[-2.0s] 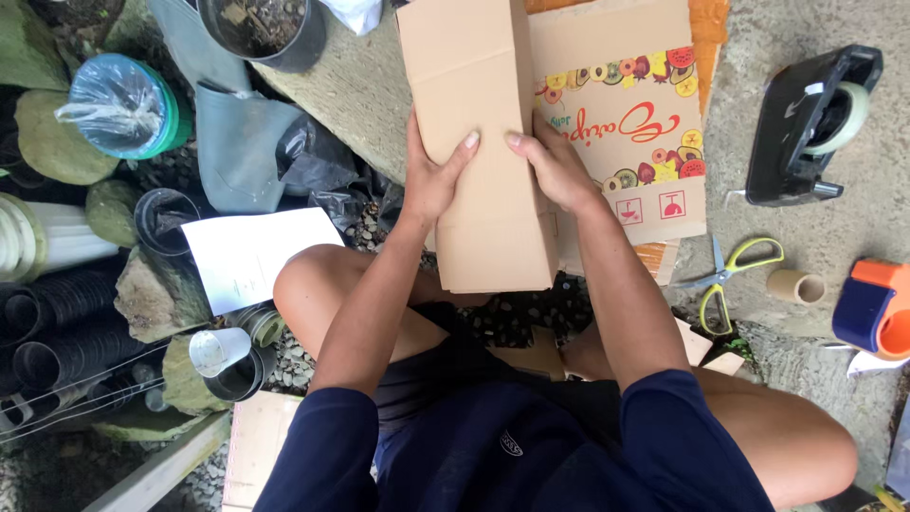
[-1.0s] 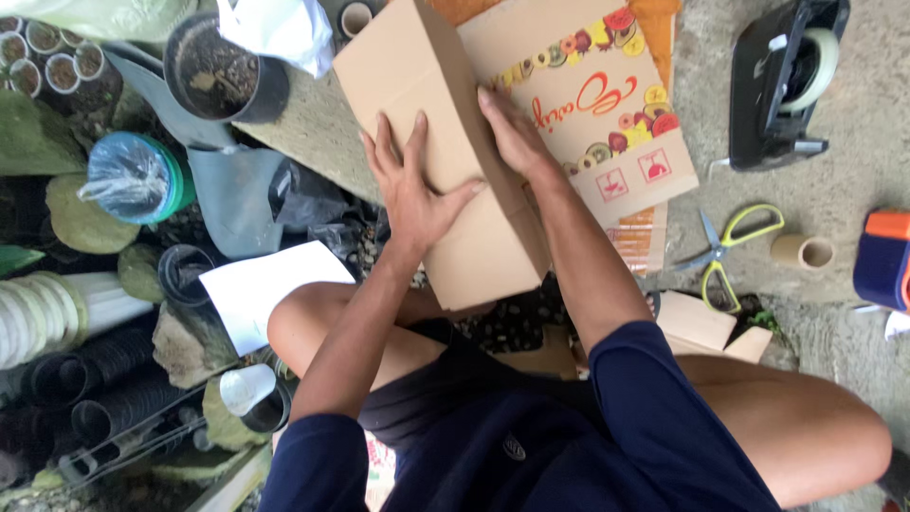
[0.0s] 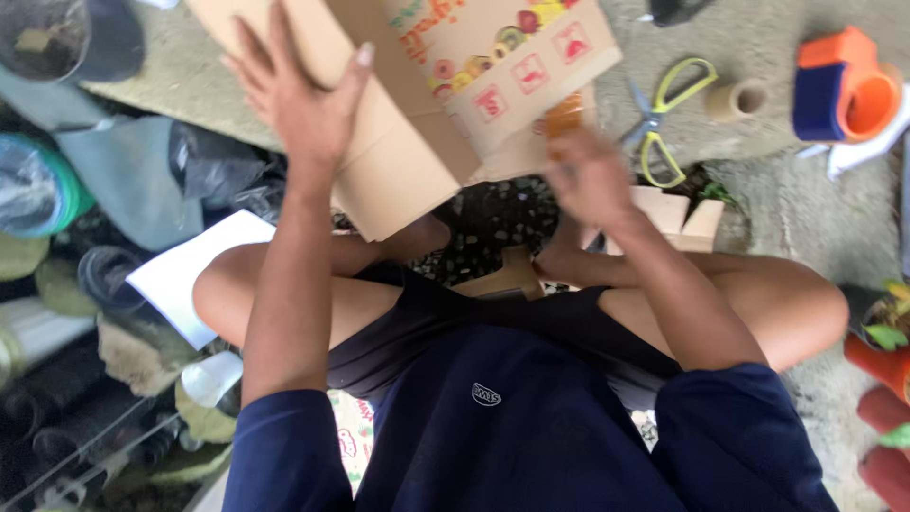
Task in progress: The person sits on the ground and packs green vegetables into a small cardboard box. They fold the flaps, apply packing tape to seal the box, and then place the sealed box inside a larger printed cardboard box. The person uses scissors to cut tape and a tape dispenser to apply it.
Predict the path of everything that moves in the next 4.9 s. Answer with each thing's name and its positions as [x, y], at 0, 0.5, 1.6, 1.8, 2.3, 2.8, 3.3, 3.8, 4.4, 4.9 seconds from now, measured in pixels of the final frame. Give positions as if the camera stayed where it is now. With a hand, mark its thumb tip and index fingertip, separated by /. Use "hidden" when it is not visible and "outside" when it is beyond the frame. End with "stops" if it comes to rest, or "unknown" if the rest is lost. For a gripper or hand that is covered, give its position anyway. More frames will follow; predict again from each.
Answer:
brown cardboard box with fruit-printed flap: [363, 92] [355, 67] [336, 33] [334, 33] [338, 54] [362, 75] [366, 86] [358, 72] [354, 66] [360, 80]
yellow-handled scissors: [657, 119] [660, 125] outside outside outside [425, 40] [507, 111] [490, 62] [419, 25] [472, 123]
left hand: [371, 64]/[272, 5] [377, 62]/[371, 47] [387, 55]/[378, 44] [388, 54]/[378, 42] [389, 56]/[376, 49] [388, 69]/[377, 55] stops
right hand: [551, 170]/[555, 149] [651, 179]/[678, 162] outside outside [416, 4]/outside [468, 101]/[470, 99] [524, 144]/[517, 135] [502, 111]/[503, 84] [459, 80]/[460, 72] [515, 169]/[505, 151]

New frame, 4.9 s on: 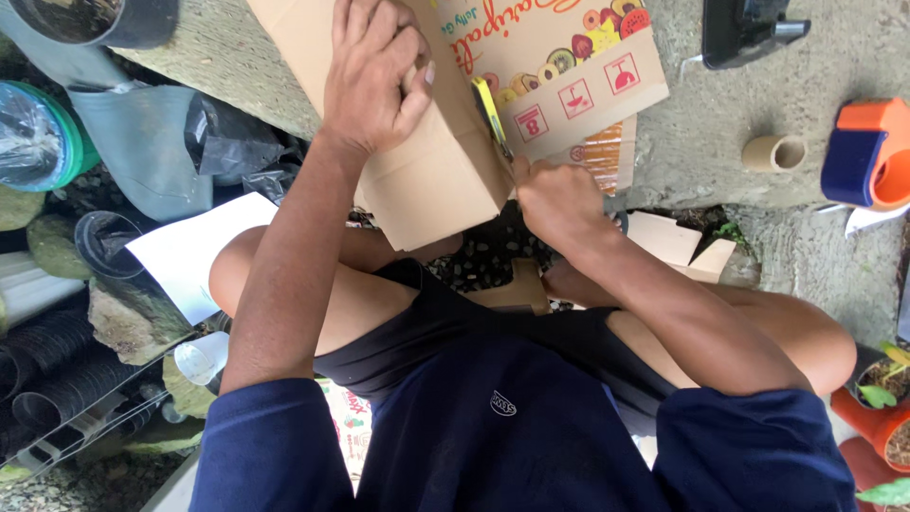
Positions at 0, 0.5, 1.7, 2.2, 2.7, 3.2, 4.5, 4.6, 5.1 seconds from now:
brown cardboard box with fruit-printed flap: [394, 82] [396, 81] [391, 71] [388, 66] [373, 74] [357, 81] [443, 61] [441, 66] [442, 80]
yellow-handled scissors: [499, 135] [536, 217] [711, 127] stops
left hand: [422, 79]/[415, 64] [420, 76]/[411, 63] [425, 69]/[417, 55] [426, 70]/[419, 62] [394, 50]/outside [335, 100]/[300, 61] [468, 42]/outside [454, 59]/[361, 4] [446, 56]/[354, 31]
right hand: [536, 186]/[529, 166] [572, 252]/[563, 229] [639, 33]/[640, 15] outside [444, 87]/[443, 32] [393, 157]/[404, 31] [473, 132]/[502, 49] [466, 124]/[498, 40] [458, 91]/[486, 18]

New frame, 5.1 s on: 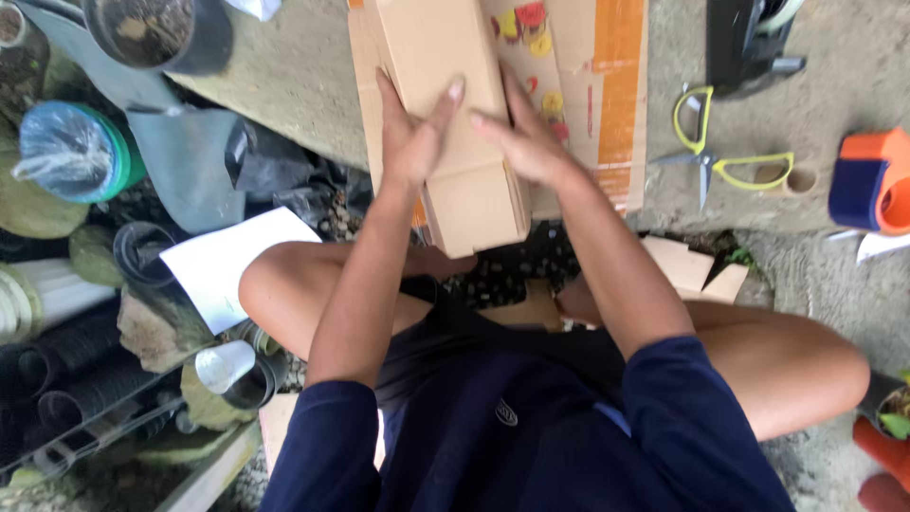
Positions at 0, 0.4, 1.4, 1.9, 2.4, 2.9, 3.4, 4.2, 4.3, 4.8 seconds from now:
brown cardboard box with fruit-printed flap: [455, 107] [459, 121] [465, 98] [464, 75] [456, 60] [459, 82] [472, 94] [472, 101] stops
yellow-handled scissors: [710, 156] [710, 156] [704, 154] [706, 122] outside [523, 22] [540, 85] [542, 155] [538, 178] [645, 191]
left hand: [459, 86]/[378, 62] [449, 87]/[391, 41] [484, 101]/[493, 72] [506, 111]/[500, 89] [510, 116]/[503, 89] [516, 117]/[503, 93] [507, 109]/[496, 89] [499, 112]/[497, 87] stops
right hand: [468, 116]/[497, 54] [476, 164]/[504, 88] [694, 180]/[723, 141] [682, 160]/[705, 155] [514, 1]/[519, 5] [509, 30]/[510, 24] [548, 159]/[553, 160] [549, 220]/[552, 221] [549, 241]/[553, 239] [638, 224]/[651, 223]

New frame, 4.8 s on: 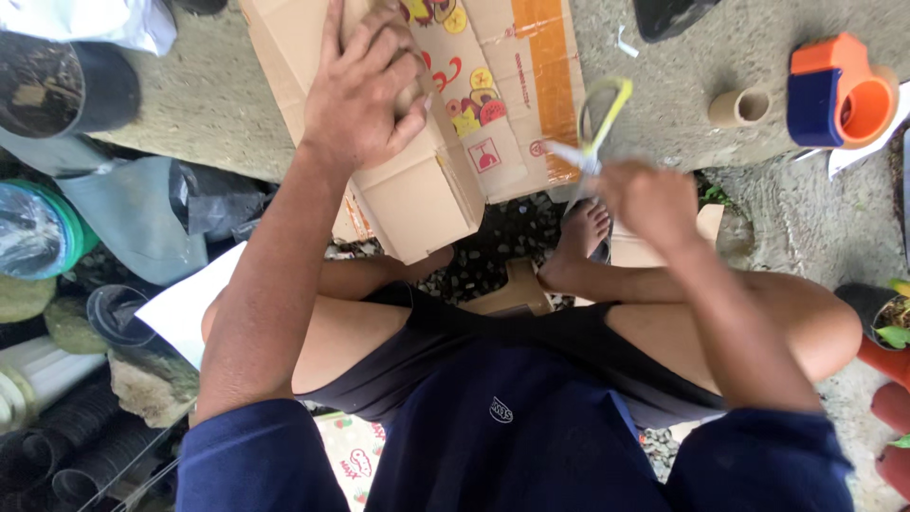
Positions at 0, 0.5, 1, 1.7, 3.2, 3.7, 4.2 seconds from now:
brown cardboard box with fruit-printed flap: [381, 100] [373, 87] [368, 85] [372, 80] [297, 94] [411, 95] [412, 98]
yellow-handled scissors: [593, 149] [628, 73] stops
left hand: [415, 104]/[404, 79] [405, 62]/outside [364, 21]/[250, 30] [325, 45]/[293, 36] [264, 194]/[277, 135] [381, 145]/[413, 107] [468, 203]/[418, 160]
right hand: [593, 186]/[607, 181] [476, 81]/[492, 74] [423, 98]/[451, 90] [460, 95]/[452, 80] [381, 79]/[405, 8] [384, 86]/[376, 7] [396, 79]/[392, 7]

